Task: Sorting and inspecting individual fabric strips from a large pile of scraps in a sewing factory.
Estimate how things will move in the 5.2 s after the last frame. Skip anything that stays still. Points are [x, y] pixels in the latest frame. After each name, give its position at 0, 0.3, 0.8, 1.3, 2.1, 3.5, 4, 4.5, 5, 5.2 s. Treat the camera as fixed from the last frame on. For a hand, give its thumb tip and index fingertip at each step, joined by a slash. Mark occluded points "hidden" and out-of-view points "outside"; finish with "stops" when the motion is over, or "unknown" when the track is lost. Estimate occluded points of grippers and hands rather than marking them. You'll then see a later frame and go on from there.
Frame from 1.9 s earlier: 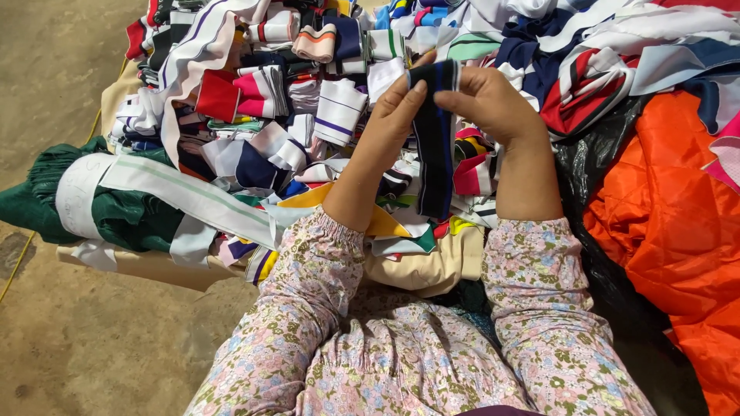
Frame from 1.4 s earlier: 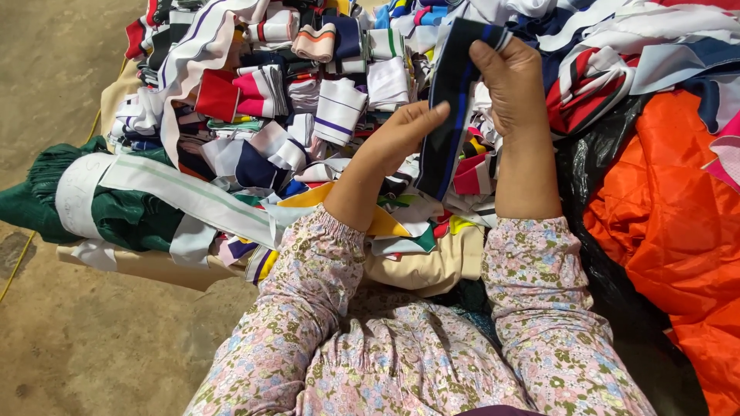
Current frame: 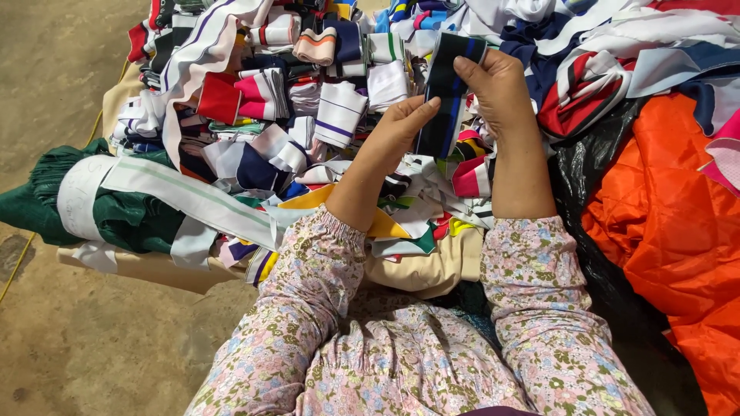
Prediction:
dark fabric strip with blue stripe: [447, 92] [431, 105] [429, 110] [444, 94] [429, 93] [392, 82] stops
left hand: [439, 102]/[449, 107] [426, 94]/[434, 106] [413, 92]/[416, 96] [433, 98]/[441, 85] [421, 93]/[429, 84] [377, 92]/[365, 40] [382, 88]/[394, 76] [405, 95]/[392, 68] [390, 84]/[392, 68] [394, 84]/[388, 62]
right hand: [454, 60]/[451, 57] [433, 87]/[429, 74] [453, 100]/[427, 83] [449, 68]/[445, 62] [454, 75]/[442, 49] [441, 67]/[435, 59] [417, 102]/[404, 81] [435, 96]/[432, 83] stops

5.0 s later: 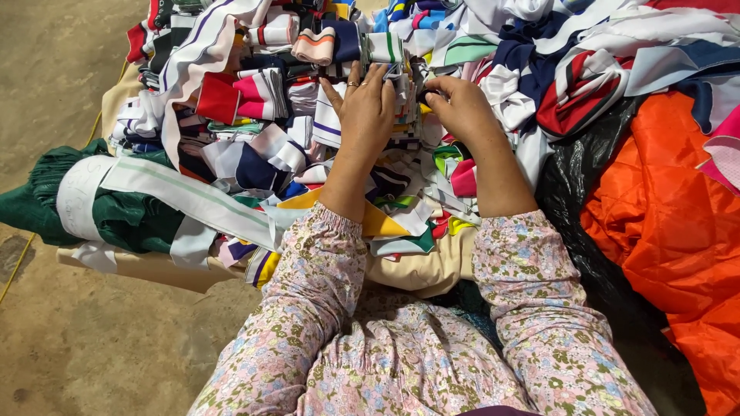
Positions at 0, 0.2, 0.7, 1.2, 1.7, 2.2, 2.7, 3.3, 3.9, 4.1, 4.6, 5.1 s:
dark fabric strip with blue stripe: [394, 80] [395, 80] [392, 78] [400, 79] [401, 84] [412, 86] [402, 87] [389, 79] [399, 81] [401, 83] [400, 87] hidden
left hand: [388, 83]/[389, 67] [392, 83]/[386, 62] [380, 81]/[379, 63] [389, 79]/[390, 55] [381, 69]/[393, 68] [386, 73]/[398, 79] [392, 76]/[403, 80] [392, 81]/[394, 68] [397, 95]/[398, 73] [404, 97]/[393, 71] [393, 113]/[387, 48] [400, 90]/[396, 63]
right hand: [429, 96]/[425, 85] [430, 95]/[426, 84] [428, 94]/[423, 86] [408, 105]/[407, 69] [432, 100]/[418, 55] [434, 77]/[435, 59] [433, 63]/[422, 52] [424, 73]/[412, 39] [454, 49]/[440, 28] [417, 80]/[413, 66] [400, 70]/[413, 83] [399, 65]/[400, 70]

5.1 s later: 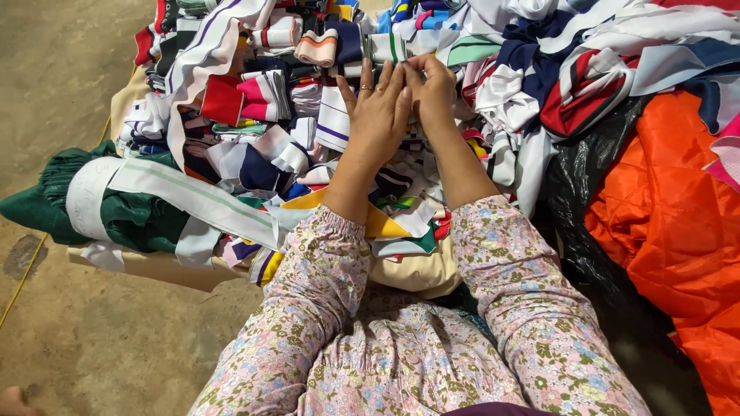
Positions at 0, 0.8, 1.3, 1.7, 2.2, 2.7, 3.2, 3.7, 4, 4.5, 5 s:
pink and white fabric strip: hidden [469, 181] [470, 144] [460, 129] [450, 95] [463, 96] [440, 111] [442, 110] [427, 107] [454, 92] [479, 80]
left hand: [406, 91]/[402, 64] [411, 88]/[405, 58] [432, 101]/[418, 54] [439, 100]/[449, 104] [383, 72]/[395, 56] [439, 104]/[433, 71] [449, 109]/[451, 118] [430, 91]/[447, 96] [394, 72]/[414, 64] [454, 116]/[464, 94] [437, 103]/[461, 143]
right hand: [405, 66]/[407, 71] [439, 116]/[442, 121] [433, 80]/[450, 85] [429, 77]/[427, 74] [443, 117]/[446, 115] [478, 48]/[443, 41] [440, 85]/[421, 50] [446, 53]/[455, 75] [438, 110]/[441, 124] [455, 62]/[471, 53] [524, 28]/[538, 27]

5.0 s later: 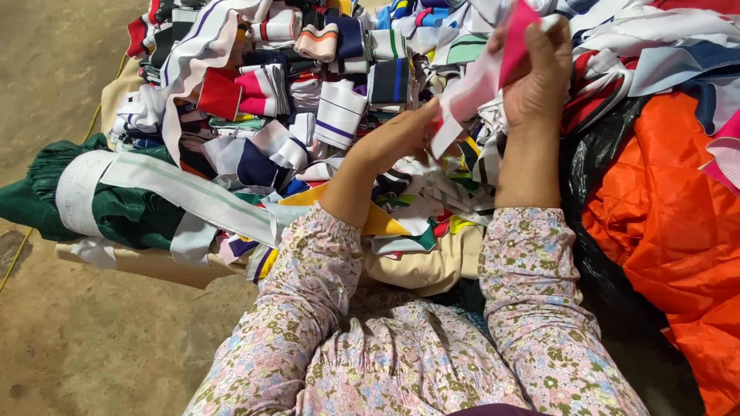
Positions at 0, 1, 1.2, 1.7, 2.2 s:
pink and white fabric strip: [482, 79] [448, 70] [447, 93] [464, 76] [485, 77]
left hand: [436, 102]/[458, 142] [430, 92]/[446, 97] [431, 91]/[434, 116] [458, 131]/[459, 141] [451, 126]/[454, 147]
right hand: [524, 27]/[537, 27] [479, 39]/[496, 15] [483, 39]/[498, 17] [479, 38]/outside [519, 34]/[556, 2]

